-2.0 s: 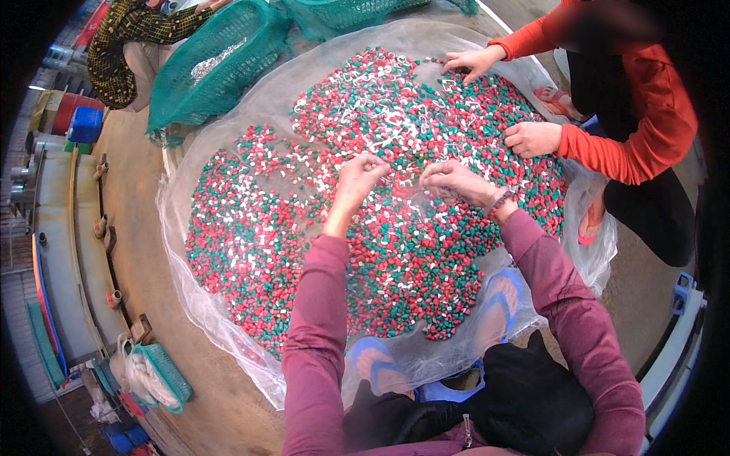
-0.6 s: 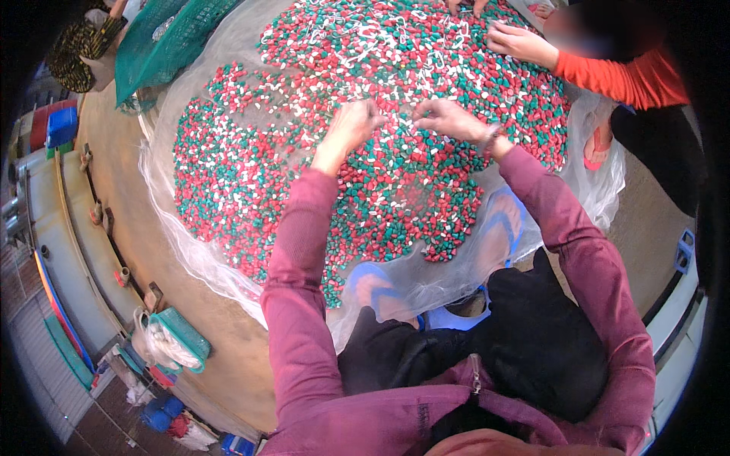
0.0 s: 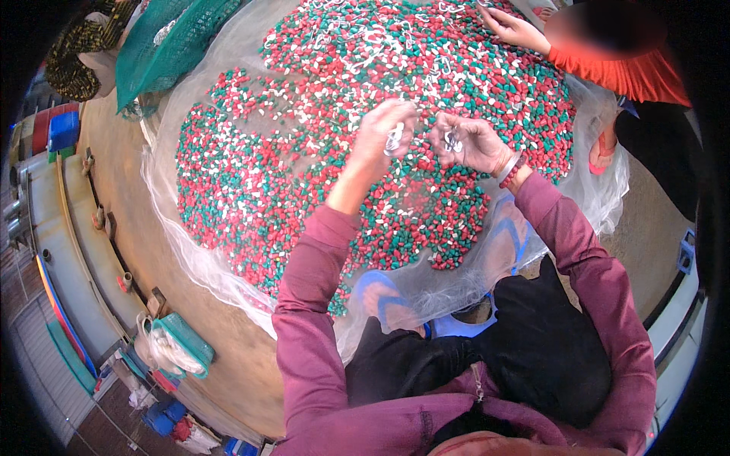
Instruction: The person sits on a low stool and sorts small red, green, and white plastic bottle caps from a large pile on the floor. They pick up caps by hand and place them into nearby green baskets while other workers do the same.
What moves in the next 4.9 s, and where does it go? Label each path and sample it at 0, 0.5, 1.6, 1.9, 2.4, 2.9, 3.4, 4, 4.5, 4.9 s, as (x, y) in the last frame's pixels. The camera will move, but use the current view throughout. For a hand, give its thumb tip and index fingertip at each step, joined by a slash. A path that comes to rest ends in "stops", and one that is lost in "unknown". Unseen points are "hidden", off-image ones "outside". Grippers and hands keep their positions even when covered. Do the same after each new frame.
bunch of silver metal hooks: (453, 140) (462, 154) (445, 140) (442, 143) (458, 146) (450, 142) (462, 164) (458, 155) (462, 145) (449, 148)
left hand: (409, 108)/(415, 114) (392, 132)/(396, 121) (347, 131)/(348, 136) (345, 133)/(346, 140) (368, 139)/(355, 140) (391, 142)/(387, 139) (397, 106)/(384, 102) (386, 124)/(383, 114) (389, 122)/(385, 107) (394, 138)/(399, 125)
right hand: (458, 123)/(441, 127) (455, 136)/(437, 131) (443, 108)/(410, 116) (441, 120)/(415, 119) (449, 128)/(432, 125) (459, 110)/(423, 117) (451, 139)/(442, 150) (456, 128)/(428, 131) (469, 115)/(434, 119) (454, 137)/(426, 125)

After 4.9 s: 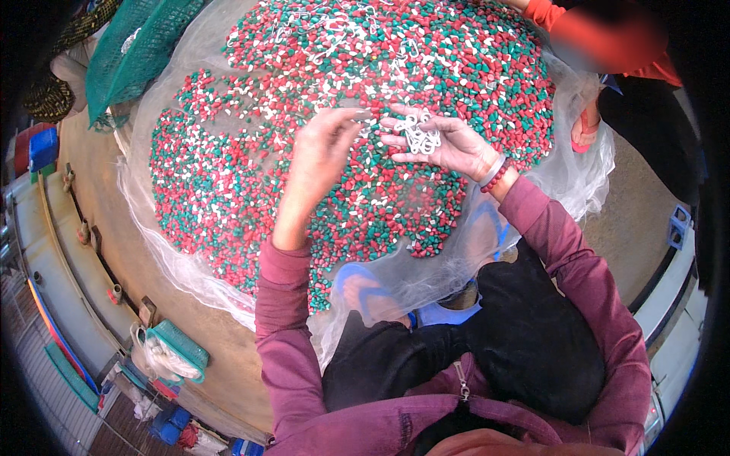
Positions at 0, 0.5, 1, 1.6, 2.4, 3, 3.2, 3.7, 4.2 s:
bunch of silver metal hooks: (419, 133) (435, 142) (427, 147) (433, 147) hidden hidden hidden hidden hidden
left hand: (358, 128)/(363, 113) (327, 95)/(319, 87) (312, 112)/(313, 102) (331, 117)/(330, 102) (336, 122)/(325, 89) (322, 93)/(318, 61) (335, 83)/(340, 41) (366, 125)/(369, 104) (377, 121)/(376, 116)
right hand: (423, 122)/(394, 111) (425, 120)/(403, 122) (427, 116)/(408, 133) (425, 120)/(411, 131) unknown

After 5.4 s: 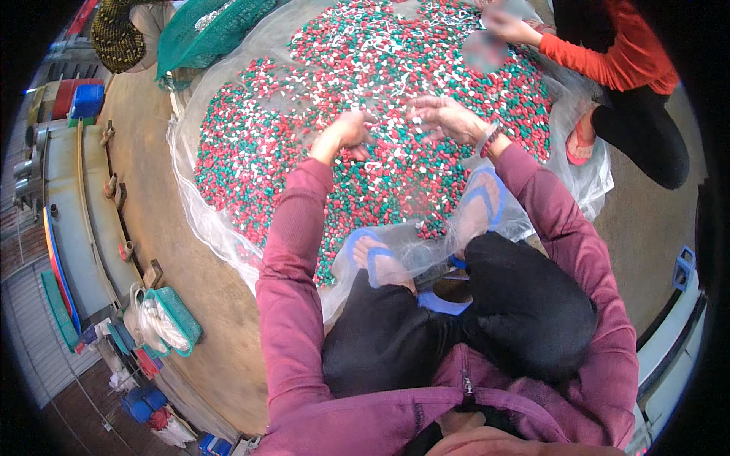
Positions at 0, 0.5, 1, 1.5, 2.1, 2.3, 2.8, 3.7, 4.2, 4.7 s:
bunch of silver metal hooks: hidden (384, 146) (380, 145) (387, 144) (388, 149) (395, 148) (408, 158) (428, 135) (435, 136) (444, 138)
left hand: (372, 136)/(372, 127) (379, 139)/(380, 127) (372, 145)/(378, 141) (374, 151)/(371, 143) (382, 159)/(377, 156) (383, 155)/(380, 151) (374, 158)/(376, 153) (342, 161)/(346, 160) (372, 164)/(366, 165) (373, 92)/(373, 93)
right hand: (418, 113)/(409, 103) (392, 140)/(387, 143) (396, 130)/(394, 136) (399, 132)/(393, 128) (395, 136)/(388, 126) (406, 126)/(401, 121) (401, 139)/(391, 146) (413, 122)/(403, 123) (399, 145)/(400, 142) (436, 120)/(436, 122)

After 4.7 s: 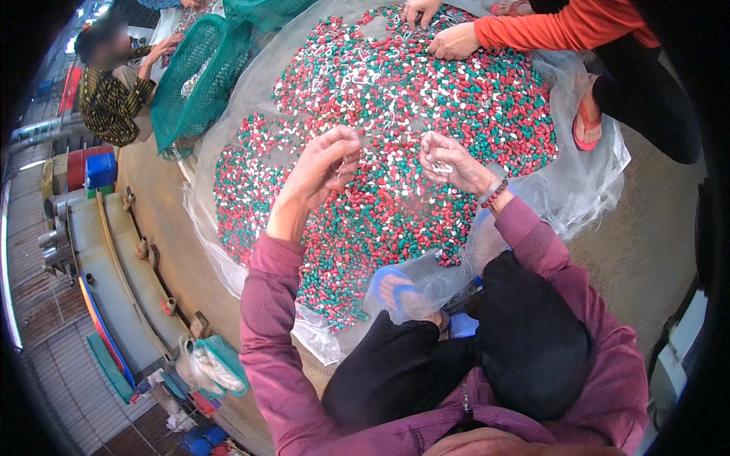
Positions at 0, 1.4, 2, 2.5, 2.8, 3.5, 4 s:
bunch of silver metal hooks: (441, 169) (458, 184) (477, 173) (480, 174) (490, 168) (493, 175) (477, 174)
left hand: (355, 147)/(356, 146) (444, 174)/(447, 166) (418, 153)/(415, 148) (415, 109)/(413, 96) (372, 154)/(371, 146) (378, 140)/(377, 130) (460, 170)/(459, 153)
right hand: (429, 153)/(430, 153) (459, 159)/(441, 163) (476, 161)/(457, 152) (477, 152)/(459, 158) (488, 147)/(471, 150) (481, 151)/(467, 146) (483, 146)/(458, 152)

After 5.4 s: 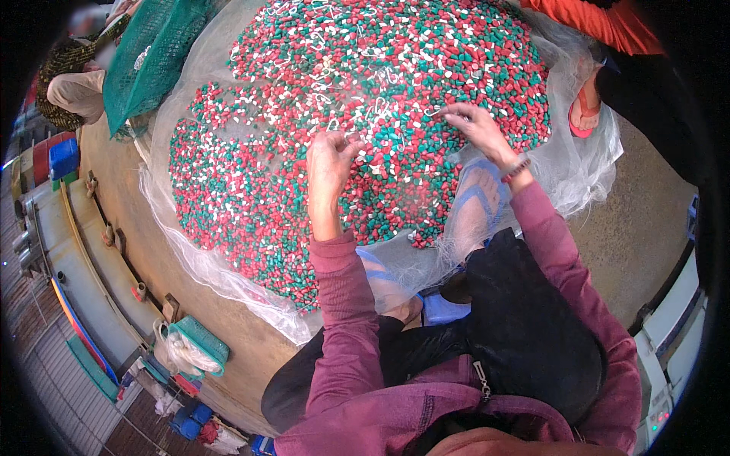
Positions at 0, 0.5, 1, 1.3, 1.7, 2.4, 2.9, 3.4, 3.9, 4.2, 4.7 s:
bunch of silver metal hooks: hidden (446, 140) (433, 159) (434, 157) (434, 155) (474, 176) (418, 130) (441, 144) (438, 146) (454, 140) (457, 148)
left hand: (359, 144)/(352, 143) (385, 157)/(385, 143) (396, 135)/(391, 124) (395, 144)/(387, 147) (407, 140)/(403, 144) (344, 142)/(344, 148) (354, 111)/(350, 114) (380, 120)/(369, 122) (361, 83)/(365, 79) (386, 98)/(373, 100) (349, 77)/(349, 98)
right hand: (445, 117)/(439, 105) (441, 126)/(438, 128) (426, 137)/(414, 143) (427, 143)/(427, 148) (428, 138)/(421, 142) (474, 172)/(474, 180) (404, 134)/(404, 125) (439, 129)/(436, 128) (441, 120)/(424, 127) (453, 117)/(438, 119) (454, 125)/(441, 124)

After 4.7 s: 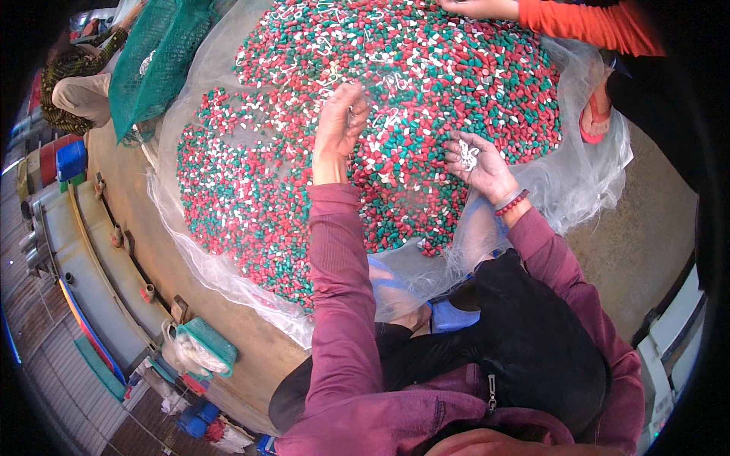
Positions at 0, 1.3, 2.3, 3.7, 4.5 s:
bunch of silver metal hooks: (468, 156) (491, 135) (483, 140) (480, 149) (480, 149)
left hand: (356, 84)/(357, 105) (354, 158)/(340, 160) (307, 140)/(322, 144) (342, 134)/(330, 128) (331, 106)/(339, 105)
right hand: (464, 132)/(451, 131) (490, 102)/(483, 117) (480, 105)/(475, 122) (475, 117)/(469, 129) (481, 118)/(461, 121)

